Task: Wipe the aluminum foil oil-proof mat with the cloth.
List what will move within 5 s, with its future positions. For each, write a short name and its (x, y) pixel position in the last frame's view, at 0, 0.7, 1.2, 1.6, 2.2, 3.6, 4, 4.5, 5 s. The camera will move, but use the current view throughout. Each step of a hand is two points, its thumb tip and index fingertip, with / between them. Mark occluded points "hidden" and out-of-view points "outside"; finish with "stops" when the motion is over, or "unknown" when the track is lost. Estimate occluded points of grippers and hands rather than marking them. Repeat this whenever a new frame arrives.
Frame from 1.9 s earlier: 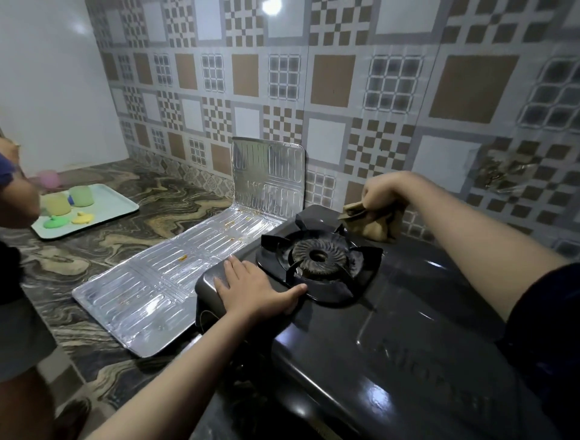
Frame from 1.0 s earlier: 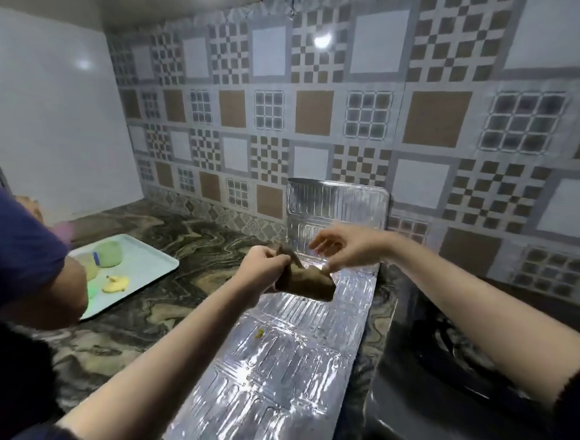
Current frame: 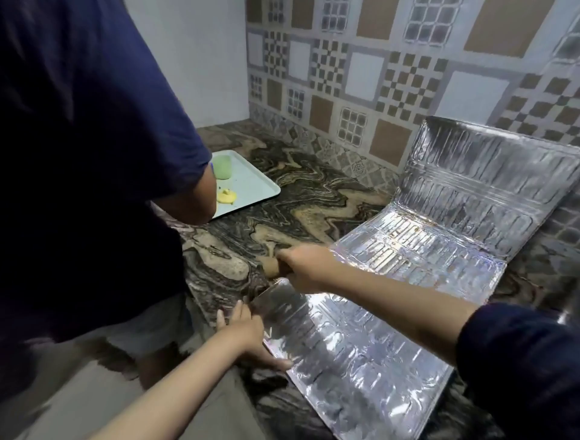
brown folded cloth: (273, 268) (303, 360) (364, 436) (374, 404) (255, 308) (353, 355) (269, 299) (274, 304) (314, 363)
aluminum foil oil-proof mat: (399, 277) (392, 290) (394, 294) (390, 298) (384, 293) (382, 299) (375, 305) (381, 303) (382, 300)
left hand: (292, 366)/(253, 306) (297, 374)/(250, 304) (303, 376)/(250, 303) (291, 382)/(242, 306) (284, 405)/(240, 316) (283, 422)/(240, 323) (283, 418)/(238, 323) (304, 408)/(256, 317) (303, 408)/(255, 316)
right hand: (288, 277)/(283, 264) (330, 352)/(293, 329) (394, 423)/(378, 415) (392, 399)/(383, 401) (277, 309)/(254, 284) (369, 339)/(352, 354) (295, 306)/(267, 277) (296, 314)/(272, 282) (345, 365)/(306, 334)

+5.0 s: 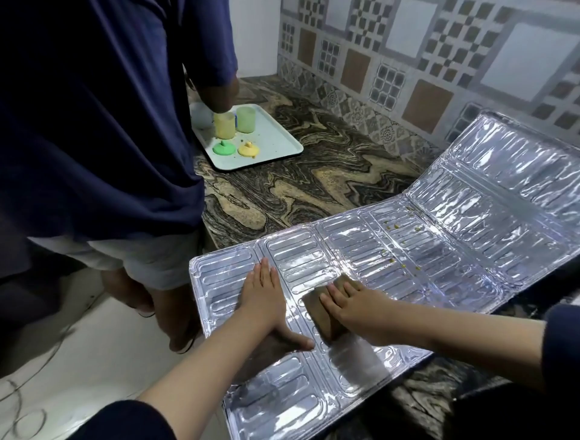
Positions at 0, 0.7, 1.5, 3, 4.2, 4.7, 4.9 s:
brown folded cloth: (324, 310) (383, 375) (380, 264) (370, 334) (308, 248) (319, 263) (343, 294)
aluminum foil oil-proof mat: (399, 263) (403, 264) (400, 272) (379, 272) (361, 285) (363, 286) (361, 290)
left hand: (311, 346)/(272, 262) (314, 346)/(272, 262) (289, 345)/(249, 267) (323, 343)/(287, 256) (320, 344)/(285, 262) (326, 348)/(286, 264) (325, 347)/(286, 263)
right hand: (354, 315)/(320, 284) (415, 373)/(390, 372) (384, 268)/(381, 257) (397, 355)/(377, 337) (325, 267)/(297, 234) (343, 280)/(306, 251) (370, 312)/(324, 284)

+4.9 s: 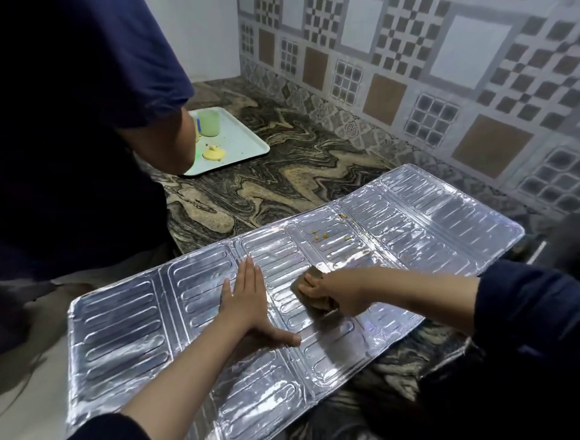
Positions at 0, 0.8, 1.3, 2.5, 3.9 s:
brown folded cloth: (314, 289) (383, 339) (291, 233) (272, 260) (320, 230)
aluminum foil oil-proof mat: (331, 283) (324, 280) (338, 274) (328, 275) (310, 295)
left hand: (299, 344)/(256, 265) (302, 347)/(256, 266) (301, 347)/(257, 266) (300, 345)/(255, 264) (283, 346)/(243, 262)
right hand: (341, 304)/(295, 281) (387, 315)/(370, 337) (301, 234)/(300, 223) (298, 265)/(267, 235) (332, 236)/(324, 233)

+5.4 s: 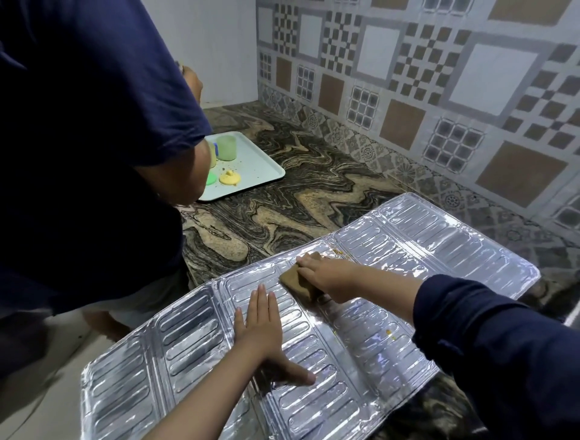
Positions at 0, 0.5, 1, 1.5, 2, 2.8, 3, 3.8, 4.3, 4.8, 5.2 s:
brown folded cloth: (299, 282) (315, 305) (367, 375) (407, 325) (306, 243) (354, 333) (372, 358) (377, 309) (327, 295) (376, 356) (415, 298)
aluminum foil oil-proof mat: (317, 322) (315, 325) (316, 329) (311, 336) (287, 339) (291, 344) (290, 345) (287, 348) (288, 344) (288, 346) (294, 343)
left hand: (313, 385)/(270, 292) (313, 386)/(266, 290) (315, 385)/(264, 290) (296, 399)/(255, 297) (335, 347)/(288, 279) (312, 309)/(290, 278) (312, 310)/(290, 278) (314, 314)/(291, 279) (314, 313)/(291, 279) (314, 314)/(290, 278) (318, 314)/(296, 276)
right hand: (327, 285)/(297, 260) (335, 299)/(319, 290) (396, 368)/(386, 365) (413, 318)/(400, 316) (321, 241)/(304, 235) (383, 336)/(366, 335) (405, 357)/(387, 357) (404, 308)/(377, 315) (337, 293)/(315, 270) (398, 350)/(384, 346) (407, 287)/(387, 292)

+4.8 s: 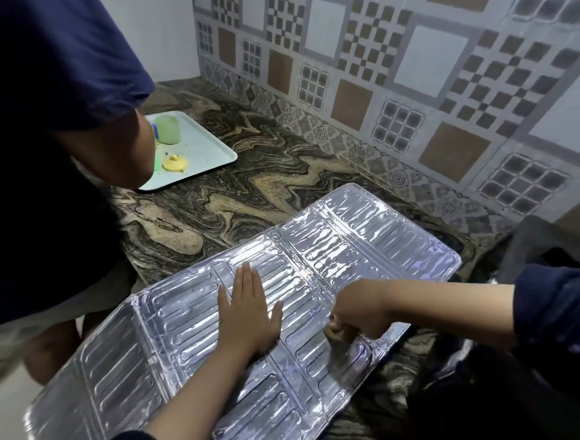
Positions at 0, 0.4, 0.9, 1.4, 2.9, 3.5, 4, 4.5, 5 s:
brown folded cloth: (341, 331) (374, 273) (289, 244) (322, 243) (305, 275) (274, 270) (298, 289) (357, 357) (348, 316)
aluminum foil oil-proof mat: (256, 336) (261, 332) (257, 330) (257, 330) (184, 395) (173, 387) (169, 383) (174, 378) (176, 390)
left hand: (280, 300)/(252, 266) (283, 299)/(257, 264) (312, 285)/(282, 254) (312, 290)/(282, 255) (263, 344)/(232, 289) (252, 299)/(234, 266) (248, 289)/(230, 261) (252, 286)/(234, 259) (243, 367)/(216, 276)
right hand: (361, 323)/(348, 321) (366, 263)/(347, 270) (299, 238)/(285, 226) (335, 242)/(320, 231) (327, 272)/(304, 285) (294, 276)/(272, 263) (323, 291)/(298, 288) (380, 353)/(372, 369) (347, 303)/(324, 335)

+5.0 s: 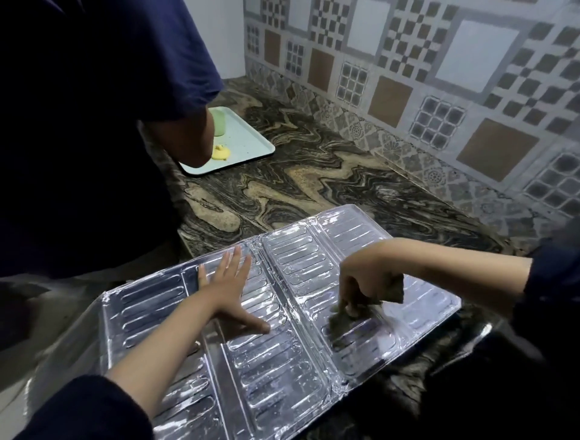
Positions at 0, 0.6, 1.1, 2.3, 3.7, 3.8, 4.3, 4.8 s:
brown folded cloth: (370, 295) (278, 265) (323, 340) (282, 289) (351, 317) (338, 286) (313, 290) (398, 261)
aluminum foil oil-proof mat: (210, 343) (222, 333) (223, 334) (228, 337) (218, 340) (214, 345) (210, 341) (214, 339)
left hand: (269, 331)/(250, 252) (280, 317)/(249, 246) (283, 319)/(250, 247) (282, 317)/(249, 248) (278, 328)/(248, 251) (273, 335)/(247, 254) (291, 330)/(254, 253) (295, 330)/(256, 253)
right hand: (369, 282)/(345, 311) (288, 277)/(262, 254) (337, 342)/(326, 335) (289, 318)/(284, 264) (370, 312)/(355, 321) (360, 286)/(347, 291) (324, 290)/(298, 283) (405, 261)/(393, 258)

